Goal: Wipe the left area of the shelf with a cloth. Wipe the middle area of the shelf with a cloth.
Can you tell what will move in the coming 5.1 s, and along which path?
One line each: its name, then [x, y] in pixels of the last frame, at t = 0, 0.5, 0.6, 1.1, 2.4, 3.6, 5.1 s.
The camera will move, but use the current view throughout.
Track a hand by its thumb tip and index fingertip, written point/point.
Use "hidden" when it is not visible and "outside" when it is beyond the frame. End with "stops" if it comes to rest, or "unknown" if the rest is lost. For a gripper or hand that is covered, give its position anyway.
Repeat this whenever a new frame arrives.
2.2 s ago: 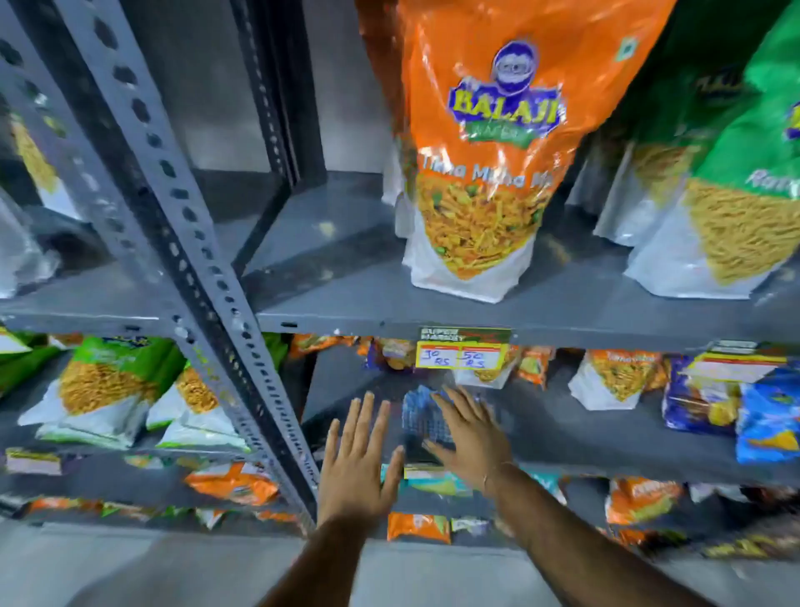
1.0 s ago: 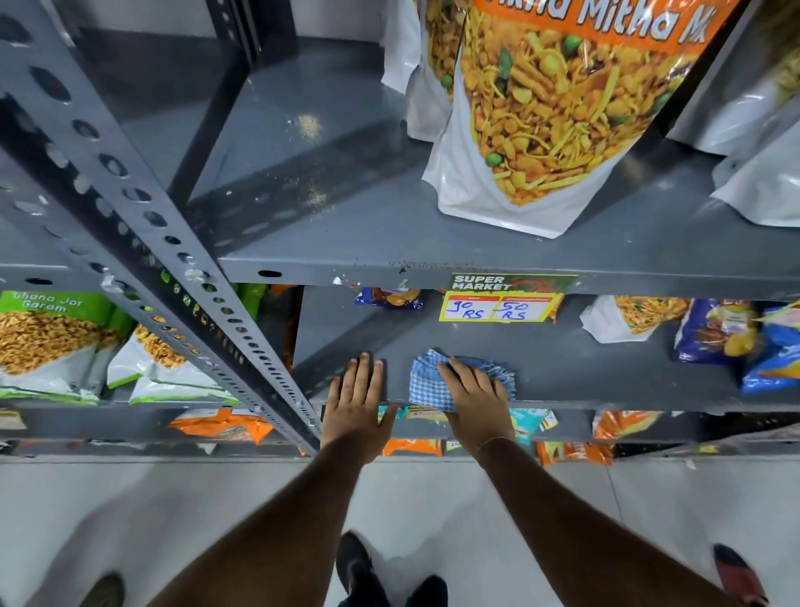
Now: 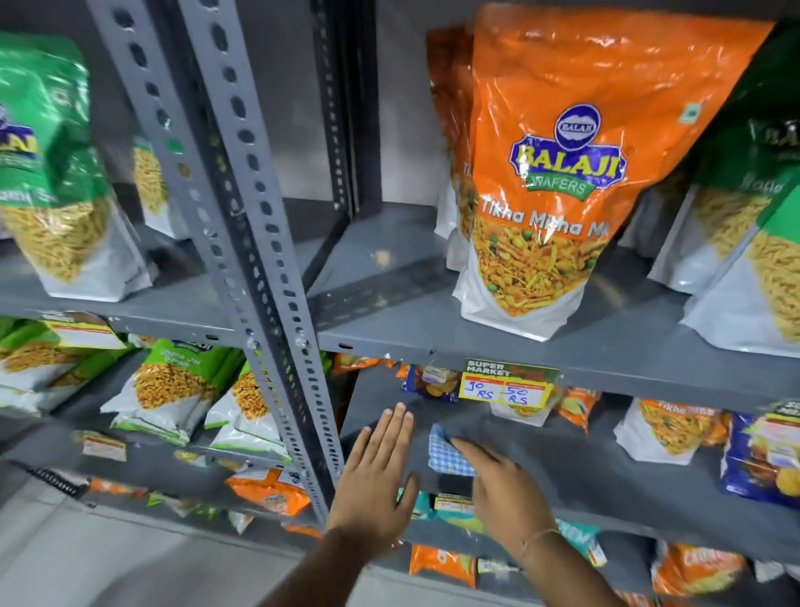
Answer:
blue checkered cloth: [452, 454] [437, 409] [424, 346] [348, 168] [390, 244] [398, 340] [674, 198]
left hand: [414, 473]/[405, 414] [380, 443]/[372, 363] [362, 401]/[343, 322] [337, 288]/[314, 214] [333, 287]/[305, 219] [333, 295]/[297, 227] [449, 298]/[427, 239]
right hand: [481, 471]/[449, 428] [476, 440]/[432, 378] [466, 380]/[424, 323] [375, 192]/[349, 163] [367, 263]/[346, 260] [404, 359]/[364, 331] [677, 228]/[661, 214]

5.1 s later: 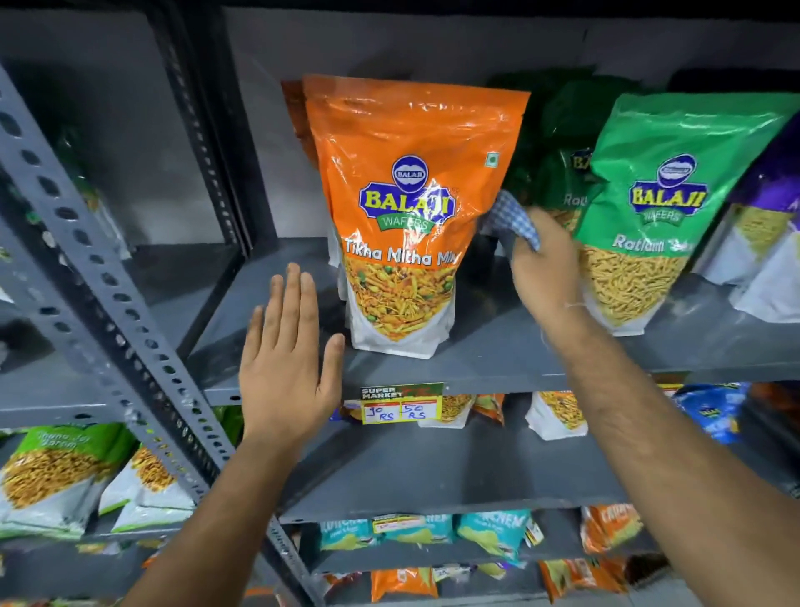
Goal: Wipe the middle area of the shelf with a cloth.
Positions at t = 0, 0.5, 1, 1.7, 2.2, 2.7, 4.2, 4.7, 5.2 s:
blue checkered cloth: [511, 220] hidden hidden [510, 278] [504, 377] [506, 326] [521, 371] [566, 368] [735, 375]
left hand: [332, 334]/[304, 281] [329, 340]/[311, 287] [324, 349]/[308, 295] [325, 346]/[311, 296] [326, 344]/[314, 299] [330, 344]/[316, 302] [327, 339]/[316, 303] [326, 347]/[307, 293] [569, 358]/[548, 299]

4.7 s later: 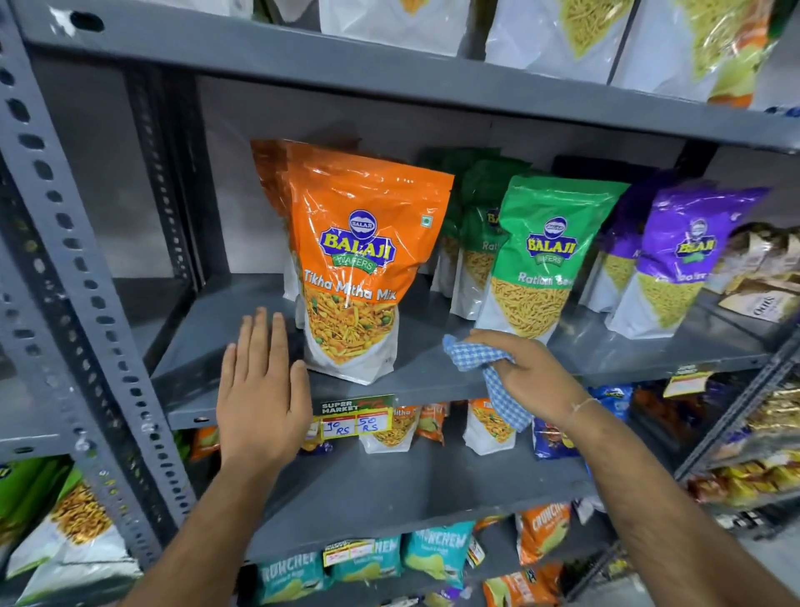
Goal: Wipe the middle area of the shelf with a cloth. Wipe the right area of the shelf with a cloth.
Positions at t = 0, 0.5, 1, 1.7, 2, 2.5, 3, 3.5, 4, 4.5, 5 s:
blue checkered cloth: [490, 373] [603, 371] [659, 318] [573, 308] [543, 304] [592, 350] [584, 347] [609, 326] [656, 356] [627, 365] [712, 368]
left hand: [294, 364]/[275, 318] [492, 365]/[474, 320] [489, 347]/[460, 311] [478, 347]/[457, 317] [480, 347]/[457, 318] [482, 345]/[457, 316] [482, 347]/[458, 319] [483, 348]/[457, 319] [485, 346]/[458, 317] [486, 349]/[465, 314] [665, 374]/[659, 325]
right hand: [505, 362]/[468, 340] [618, 358]/[589, 338] [671, 317]/[654, 294] [522, 289]/[510, 284] [546, 314]/[530, 308] [608, 352]/[581, 338] [602, 353]/[576, 339] [616, 330]/[591, 317] [670, 349]/[643, 336] [641, 377]/[607, 354] [716, 354]/[696, 332]

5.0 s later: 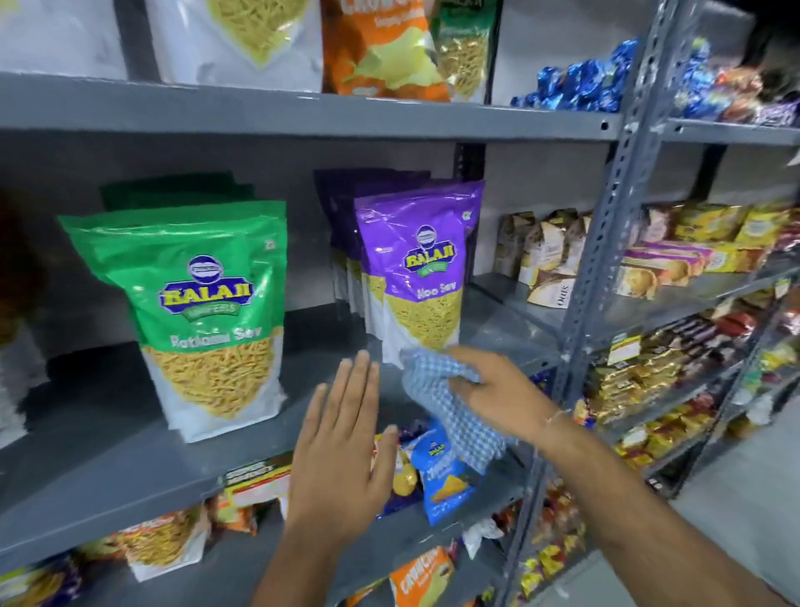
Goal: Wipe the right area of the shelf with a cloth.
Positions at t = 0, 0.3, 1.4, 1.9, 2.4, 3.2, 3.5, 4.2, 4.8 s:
blue checkered cloth: [450, 400] [533, 309] [484, 315] [477, 289] [532, 365] [537, 357] [536, 352] [544, 361] [497, 337]
left hand: [383, 427]/[368, 365] [430, 378]/[408, 336] [412, 376]/[380, 342] [409, 379]/[381, 347] [413, 378]/[384, 349] stops
right hand: [450, 383]/[433, 359] [543, 301]/[526, 285] [486, 328]/[460, 319] [493, 303]/[477, 305] [559, 372]/[520, 364] [563, 373]/[527, 362] [551, 336]/[520, 328] [566, 353]/[534, 334] [519, 344]/[500, 323]

